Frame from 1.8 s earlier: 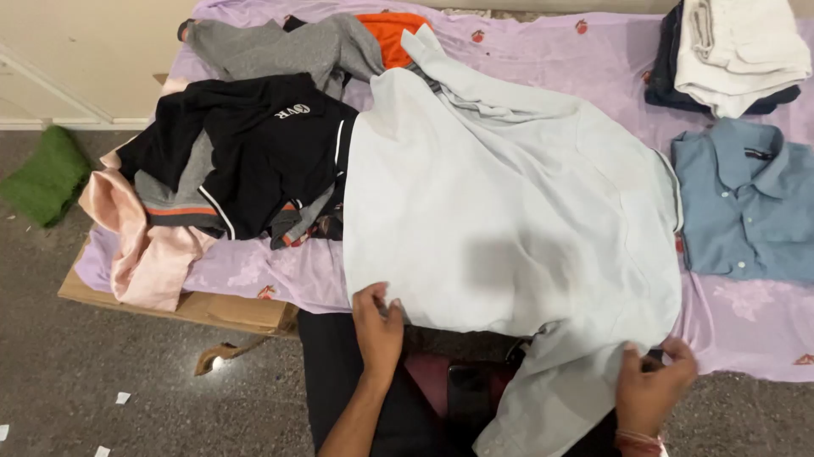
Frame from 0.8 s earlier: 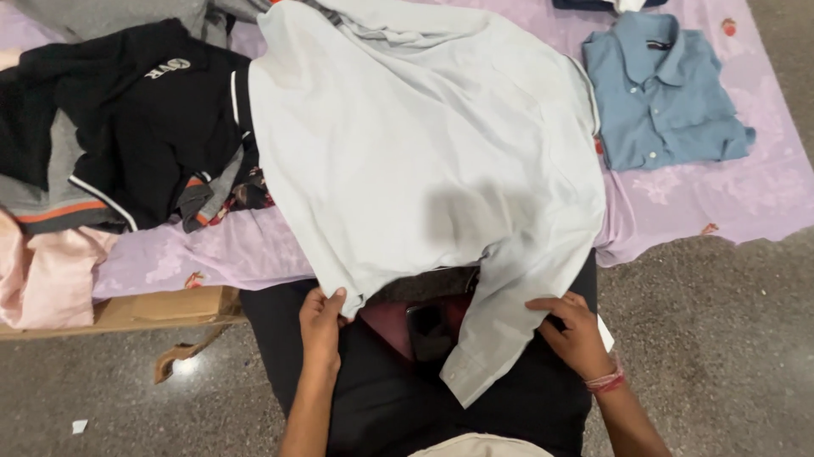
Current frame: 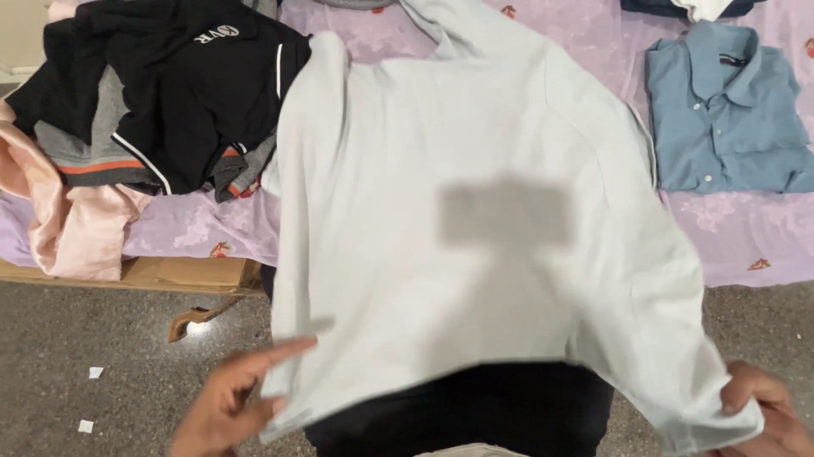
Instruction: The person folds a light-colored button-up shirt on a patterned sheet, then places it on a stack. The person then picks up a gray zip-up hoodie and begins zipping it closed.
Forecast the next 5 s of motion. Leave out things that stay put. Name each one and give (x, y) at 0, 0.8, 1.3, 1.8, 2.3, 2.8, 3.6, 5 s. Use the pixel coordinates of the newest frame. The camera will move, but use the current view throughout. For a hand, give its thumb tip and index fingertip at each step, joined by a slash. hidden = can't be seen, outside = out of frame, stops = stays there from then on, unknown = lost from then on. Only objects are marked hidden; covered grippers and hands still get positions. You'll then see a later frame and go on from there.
pale gray button-up shirt: (471, 222) (450, 185) (441, 183) (443, 114) (436, 121) (436, 120) (431, 127) (456, 131)
left hand: (277, 407)/(301, 359) (303, 136)/(273, 108) (320, 84)/(314, 89) outside (291, 30)/outside (294, 24)/outside (297, 31)/(294, 3) (308, 164)/(289, 157)
right hand: (768, 399)/(748, 380) (557, 105)/(562, 76) (484, 60)/(504, 47) outside (568, 38)/(585, 36) outside outside (611, 244)/(623, 232)

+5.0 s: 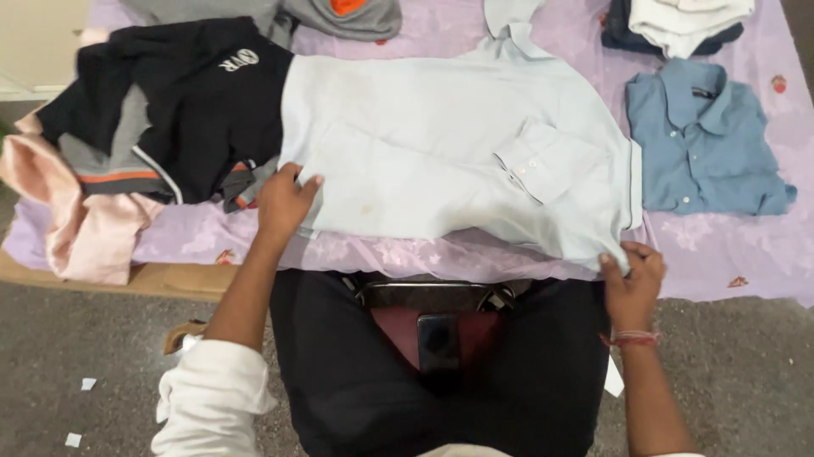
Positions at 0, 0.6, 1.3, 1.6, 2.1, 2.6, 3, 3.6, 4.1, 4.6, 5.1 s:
pale gray button-up shirt: (458, 152) (446, 180) (446, 175) (446, 165) (437, 162) (450, 172) (450, 167) (448, 169) (451, 163) (455, 172) (467, 168)
left hand: (319, 181)/(301, 175) (287, 262)/(280, 254) (320, 214)/(302, 203) (313, 215)/(300, 211) (285, 210)/(271, 200) (286, 249)/(273, 219) (292, 258)/(276, 229) (333, 213)/(320, 193) (322, 186)/(310, 159) (394, 244)/(388, 203) (366, 243)/(357, 204)
right hand: (605, 260)/(616, 248) (617, 267)/(620, 265) (579, 214)/(602, 204) (586, 185)/(603, 186) (595, 135)/(602, 123) (627, 248)/(629, 242) (625, 239)/(633, 230) (579, 206)/(595, 200) (589, 175)/(595, 173) (487, 227)/(488, 208) (644, 229)/(653, 228)

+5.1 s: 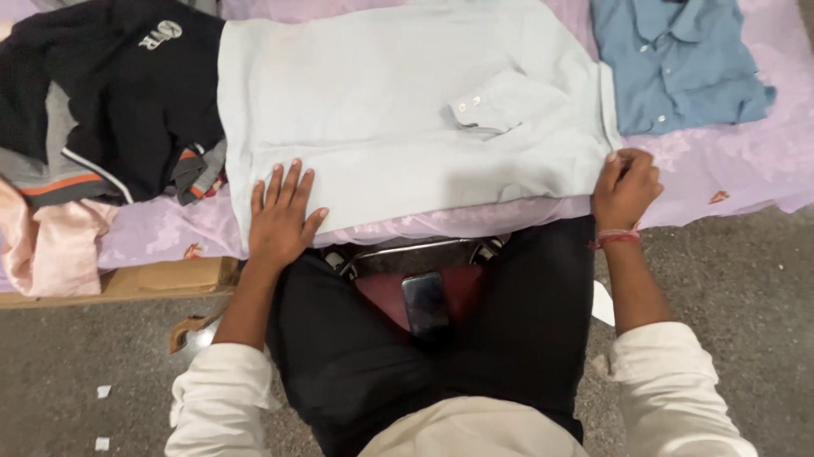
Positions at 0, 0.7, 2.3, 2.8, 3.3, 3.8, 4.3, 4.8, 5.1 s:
pale gray button-up shirt: (417, 117) (419, 118) (450, 115) (433, 112) (414, 111) stops
left hand: (323, 212)/(308, 173) (322, 213)/(307, 174) outside (329, 158)/(341, 145) (338, 194)/(346, 180) (336, 202)/(339, 191) (338, 207)/(342, 206) (323, 180)/(306, 151) (343, 171)/(327, 162)
right hand: (611, 156)/(621, 153) (597, 161)/(618, 133) (572, 156)/(616, 123) (566, 159)/(575, 147) (565, 173)/(561, 169) (567, 168)/(564, 173) (571, 174)/(577, 150) (569, 171)/(563, 159) (567, 170)/(564, 159)

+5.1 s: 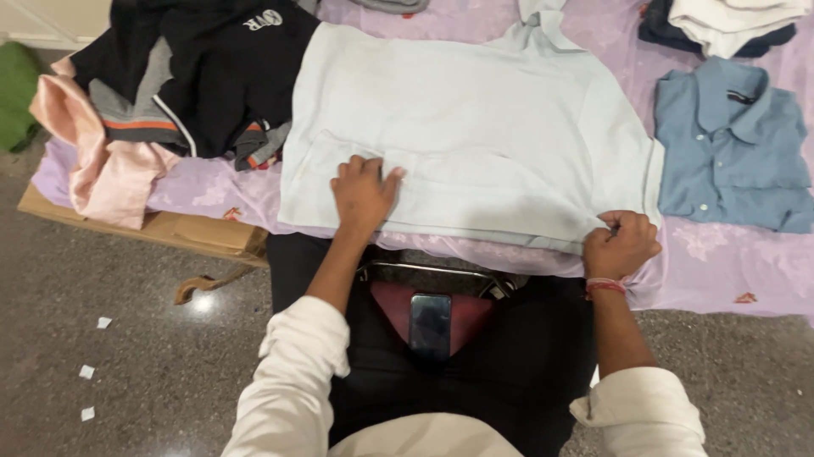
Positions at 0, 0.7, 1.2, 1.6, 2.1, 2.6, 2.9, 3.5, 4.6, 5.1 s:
left hand: (394, 179)/(382, 167) (389, 180)/(392, 136) (442, 189)/(452, 160) (520, 185)/(539, 177) (505, 168)/(492, 157) (409, 192)/(403, 152) (337, 174)/(315, 140) (322, 158)/(323, 130) (338, 182)/(335, 161) (334, 185)/(334, 164)

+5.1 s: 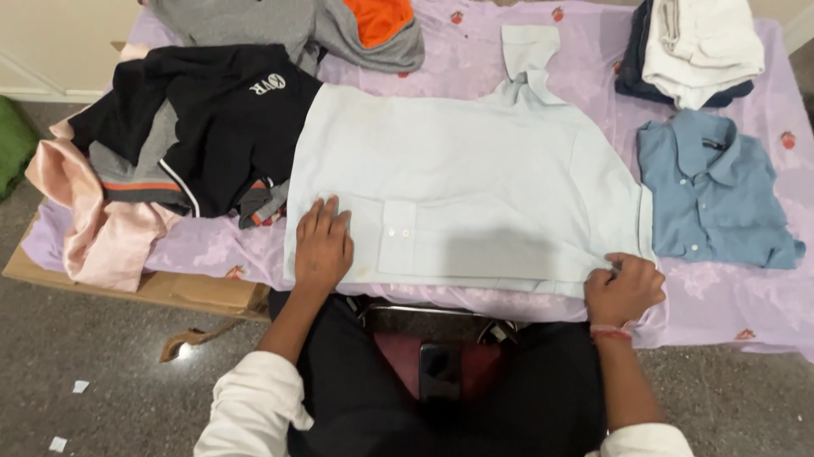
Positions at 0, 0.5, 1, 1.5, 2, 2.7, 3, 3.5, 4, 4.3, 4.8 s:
pale gray button-up shirt: (468, 193) (473, 181) (471, 175) (477, 184) (470, 189) (465, 190) (466, 189) (469, 182) (465, 218) (473, 219) (475, 220)
left hand: (346, 235)/(345, 214) (386, 199)/(386, 173) (389, 167)/(374, 137) (364, 109)/(349, 91) (346, 95)/(333, 65) (332, 90)/(333, 66) (341, 86)/(340, 79) (345, 56)/(338, 57) (310, 198)/(318, 187) (318, 217)/(321, 201) (335, 204)/(336, 196)
right hand: (607, 273)/(611, 261) (543, 217)/(548, 190) (550, 156)/(574, 131) (570, 126)/(590, 111) (597, 136)/(604, 116) (594, 135)/(600, 130) (598, 136)/(602, 129) (606, 127)/(610, 125) (618, 210)/(619, 206) (616, 235)/(615, 229) (614, 230)/(612, 221)

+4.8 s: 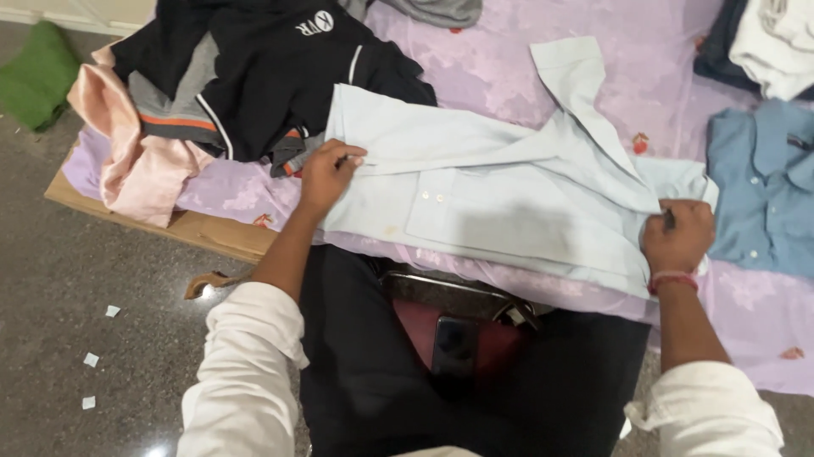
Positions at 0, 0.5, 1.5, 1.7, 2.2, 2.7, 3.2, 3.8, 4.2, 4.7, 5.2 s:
pale gray button-up shirt: (506, 193) (502, 204) (496, 191) (499, 191) (499, 200) (498, 194) (502, 195) (507, 203) (519, 201) (514, 205) (528, 209)
left hand: (359, 162)/(361, 154) (354, 154)/(356, 138) (376, 154)/(368, 122) (375, 152)/(367, 121) (376, 155)/(361, 117) (372, 152)/(360, 120) (342, 95)/(336, 89) (479, 187)/(496, 156) (525, 229)/(534, 206) (625, 401)/(629, 376) (632, 366)/(654, 372)
right hand: (659, 219)/(659, 209) (667, 226)/(660, 218) (638, 159)/(636, 164) (664, 260)/(658, 257) (668, 177)/(675, 195) (675, 171)/(680, 183) (676, 174)/(679, 179) (682, 180)/(703, 180) (628, 333)/(664, 320) (646, 368)/(667, 358) (680, 339)/(706, 322)

